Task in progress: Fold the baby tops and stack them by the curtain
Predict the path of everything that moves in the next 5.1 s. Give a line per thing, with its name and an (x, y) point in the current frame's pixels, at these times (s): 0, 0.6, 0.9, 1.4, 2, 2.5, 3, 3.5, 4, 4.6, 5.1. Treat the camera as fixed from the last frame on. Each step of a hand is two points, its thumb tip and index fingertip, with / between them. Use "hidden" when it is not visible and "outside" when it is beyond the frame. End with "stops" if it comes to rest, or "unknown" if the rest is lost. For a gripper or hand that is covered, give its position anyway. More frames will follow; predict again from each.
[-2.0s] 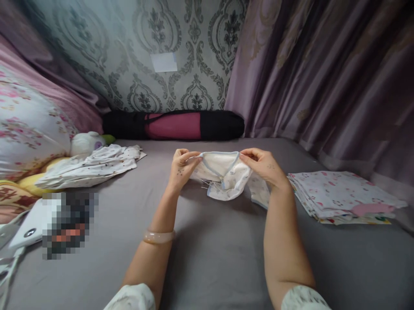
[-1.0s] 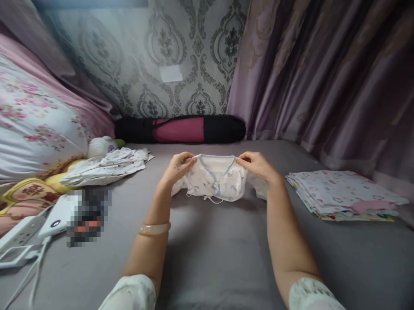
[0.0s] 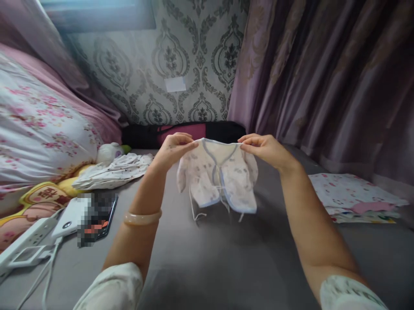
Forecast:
white baby top with blue trim: (218, 176) (219, 167) (220, 163) (219, 158) (220, 161) (219, 150) (220, 158) (221, 158) (223, 181) (220, 199) (216, 191)
left hand: (198, 141)/(195, 144) (201, 139)/(199, 142) (201, 139)/(200, 142) (197, 136)/(193, 134) (199, 136)/(197, 137) (198, 125)/(196, 125) (198, 131)/(196, 134) (193, 129)/(193, 130) (167, 147)/(169, 135) (199, 170)/(198, 171) (198, 166)/(198, 167)
right hand: (241, 145)/(241, 148) (244, 139)/(242, 141) (245, 141)/(244, 143) (245, 135)/(244, 137) (248, 136)/(245, 138) (249, 129)/(246, 132) (246, 134)/(244, 137) (250, 133)/(248, 134) (283, 150)/(276, 143) (238, 170)/(239, 173) (231, 166)/(231, 168)

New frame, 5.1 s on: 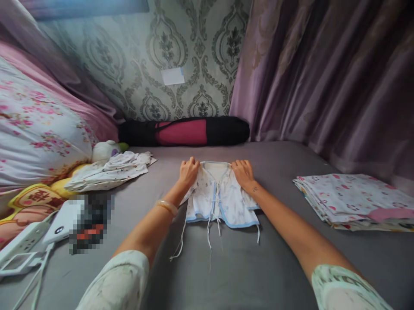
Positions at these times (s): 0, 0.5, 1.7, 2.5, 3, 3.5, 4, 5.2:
white baby top with blue trim: (217, 192) (216, 187) stops
left hand: (197, 166)/(197, 167) (198, 162)/(197, 164) (201, 161)/(197, 165) (183, 181)/(177, 183) (169, 173)/(169, 173) unknown
right hand: (234, 166)/(233, 168) (231, 162)/(230, 164) (227, 161)/(230, 163) (233, 187)/(239, 184) (248, 179)/(245, 179) (261, 175)/(262, 165) (269, 171)/(263, 165) (242, 172)/(243, 168)

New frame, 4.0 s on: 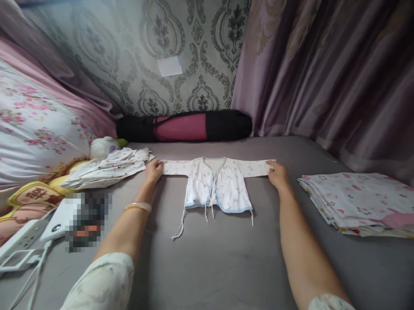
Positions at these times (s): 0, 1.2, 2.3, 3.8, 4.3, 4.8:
left hand: (162, 163)/(164, 164) (196, 167)/(198, 163) (191, 209)/(184, 209) (206, 197)/(210, 195) (200, 196)/(202, 194) (208, 192)/(208, 193)
right hand: (271, 169)/(265, 162) (243, 169)/(244, 165) (249, 210)/(244, 193) (224, 191)/(223, 193) (217, 193)/(216, 188) (219, 180)/(219, 179)

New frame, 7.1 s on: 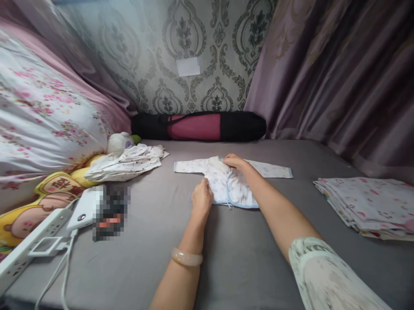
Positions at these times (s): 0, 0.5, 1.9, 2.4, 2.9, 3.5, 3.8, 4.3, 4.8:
left hand: (207, 186)/(208, 182) (206, 189)/(208, 185) (231, 191)/(225, 193) (228, 191)/(226, 194) (224, 192)/(223, 195) (229, 194)/(228, 186) (232, 193)/(233, 189) (262, 179)/(261, 178) (258, 176)/(257, 175)
right hand: (223, 163)/(223, 163) (231, 164)/(226, 163) (236, 169)/(232, 166) (236, 168)/(233, 168) (233, 166)/(232, 165) (248, 175)/(245, 170) (258, 189)/(261, 197) (259, 198)/(261, 202) (259, 202)/(260, 206)

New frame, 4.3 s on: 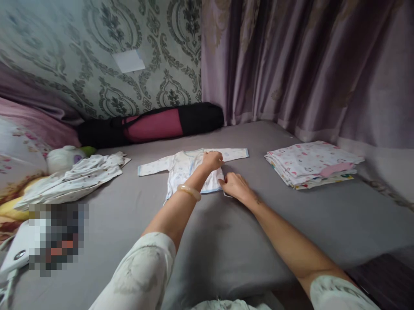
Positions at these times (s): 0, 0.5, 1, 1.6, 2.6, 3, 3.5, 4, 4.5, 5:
left hand: (222, 163)/(221, 162) (220, 161)/(220, 160) (221, 160)/(221, 160) (211, 170)/(212, 165) (170, 191)/(168, 188) (166, 204)/(165, 200) (151, 204)/(153, 207) (166, 168)/(168, 167) (167, 185)/(166, 192) (168, 192)/(168, 197)
right hand: (220, 181)/(224, 183) (220, 184)/(223, 187) (220, 187)/(225, 197) (220, 185)/(229, 196) (195, 178)/(198, 167) (193, 162)/(200, 155) (190, 166)/(193, 157) (189, 167)/(190, 161) (195, 161)/(194, 157) (192, 167)/(191, 162)

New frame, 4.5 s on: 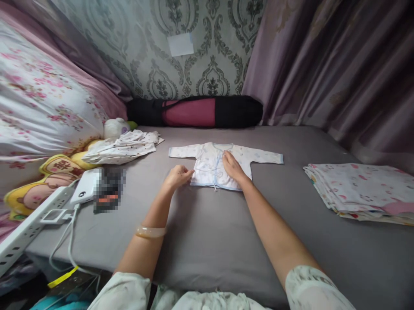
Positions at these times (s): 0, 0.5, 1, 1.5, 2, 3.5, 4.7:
left hand: (194, 172)/(191, 178) (193, 178)/(192, 182) (191, 176)/(189, 185) (193, 178)/(191, 178) (198, 172)/(193, 177) (195, 157)/(193, 158) (227, 164)/(227, 158)
right hand: (224, 156)/(223, 151) (220, 160)/(219, 155) (213, 168)/(215, 159) (212, 168)/(214, 159) (210, 170)/(214, 160) (210, 171)/(211, 162) (231, 162)/(237, 155)

